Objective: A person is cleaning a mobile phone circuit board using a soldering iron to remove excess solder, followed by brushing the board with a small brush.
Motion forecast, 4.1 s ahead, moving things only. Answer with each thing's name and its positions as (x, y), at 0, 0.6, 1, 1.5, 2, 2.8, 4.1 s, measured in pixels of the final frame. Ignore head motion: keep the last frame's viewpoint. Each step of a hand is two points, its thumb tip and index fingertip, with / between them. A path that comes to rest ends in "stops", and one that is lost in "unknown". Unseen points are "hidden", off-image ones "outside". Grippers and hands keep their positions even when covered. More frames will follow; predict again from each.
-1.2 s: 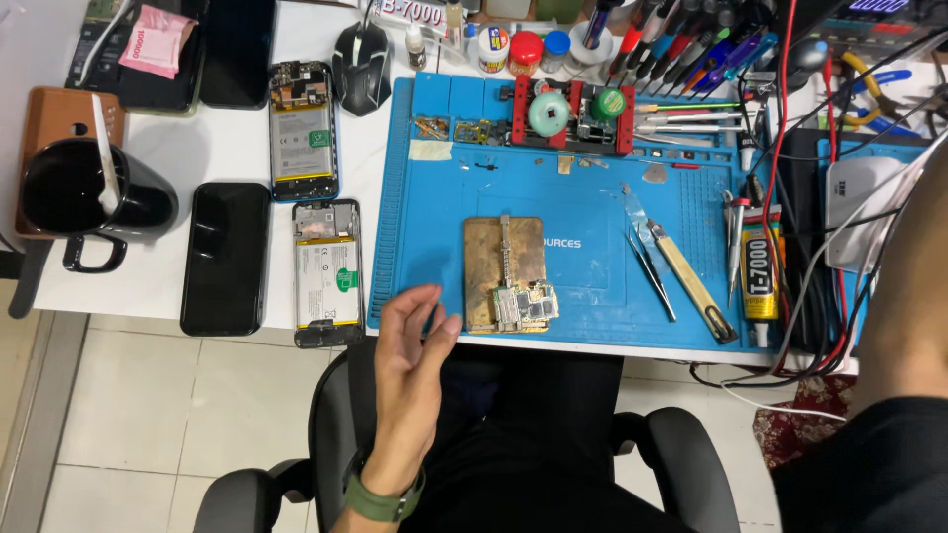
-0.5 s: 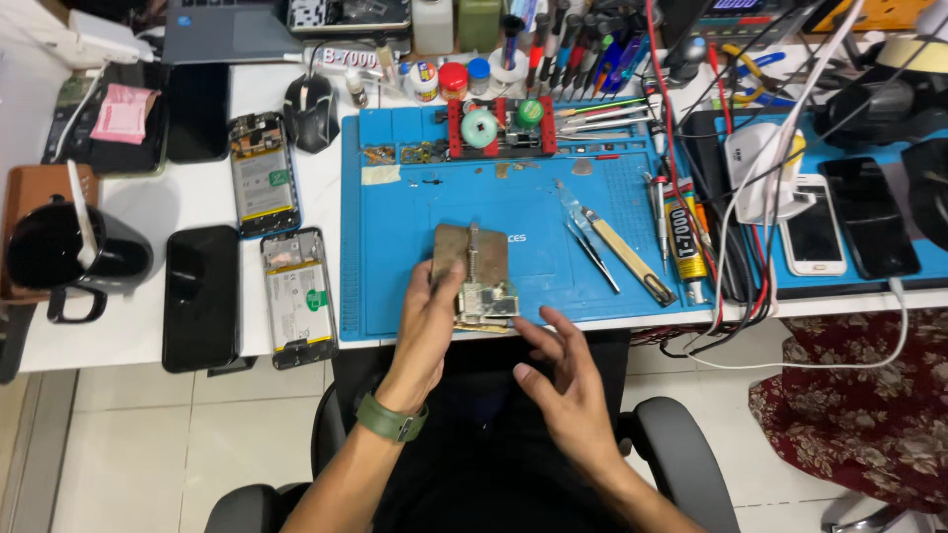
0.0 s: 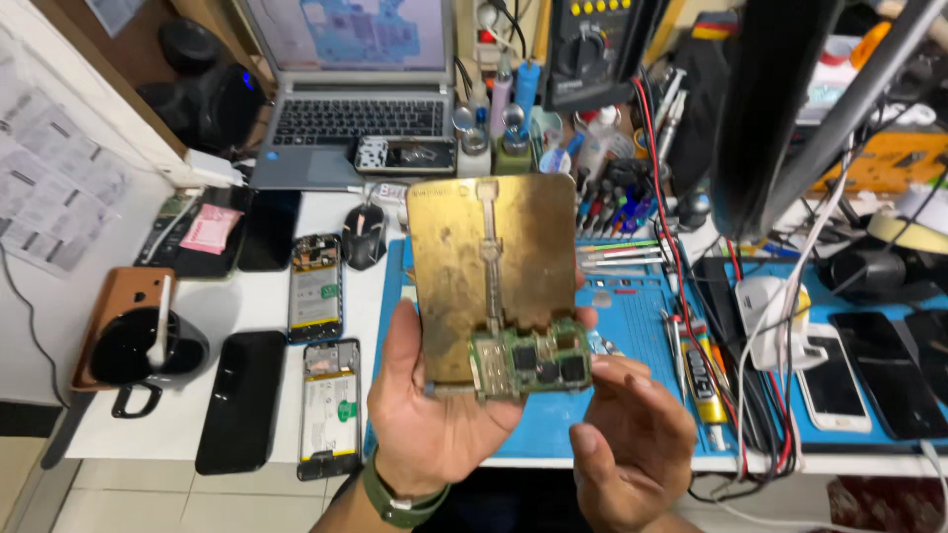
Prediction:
brass PCB holder with clamped green circuit board: (495, 286) (481, 308) (498, 298) (518, 291) (517, 301) hidden (375, 380)
left hand: (401, 313)/(531, 269) (378, 335)/(512, 274) (405, 313)/(531, 268) (428, 306)/(550, 265) (422, 322)/(538, 279) (168, 401)/(271, 221) (357, 429)/(435, 341)
right hand: (585, 445)/(638, 393) (570, 433)/(612, 403) (572, 416)/(617, 392) (591, 411)/(644, 386) (592, 426)/(645, 399) (659, 345)/(657, 330) (629, 435)/(636, 427)

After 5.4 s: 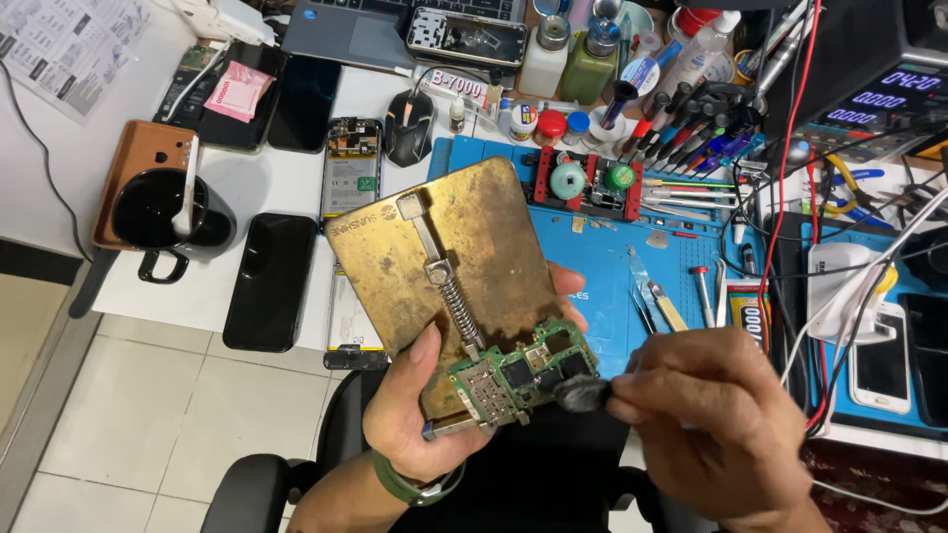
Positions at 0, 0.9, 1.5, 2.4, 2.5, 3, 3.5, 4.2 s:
brass PCB holder with clamped green circuit board: hidden (538, 319) hidden (582, 300) (578, 303) stops
small dark-handled cleaning brush: (592, 394) (613, 399) (797, 336) (731, 358) stops
thin metal precision knife: hidden hidden hidden hidden (700, 188) (726, 188) (652, 278) (676, 378)
left hand: (430, 339)/(523, 268) (453, 356)/(559, 293) (453, 324)/(536, 247) (531, 302)/(514, 278) (525, 303)/(507, 278) (520, 306)/(510, 287) (607, 281)/(597, 290) (513, 314)/(488, 279)
right hand: (607, 413)/(620, 402) (630, 427)/(638, 407) (838, 343)/(839, 345) (717, 247)/(708, 230) (712, 223)/(704, 214) (739, 202)/(742, 201) (673, 284)/(663, 281) (669, 374)/(653, 389)

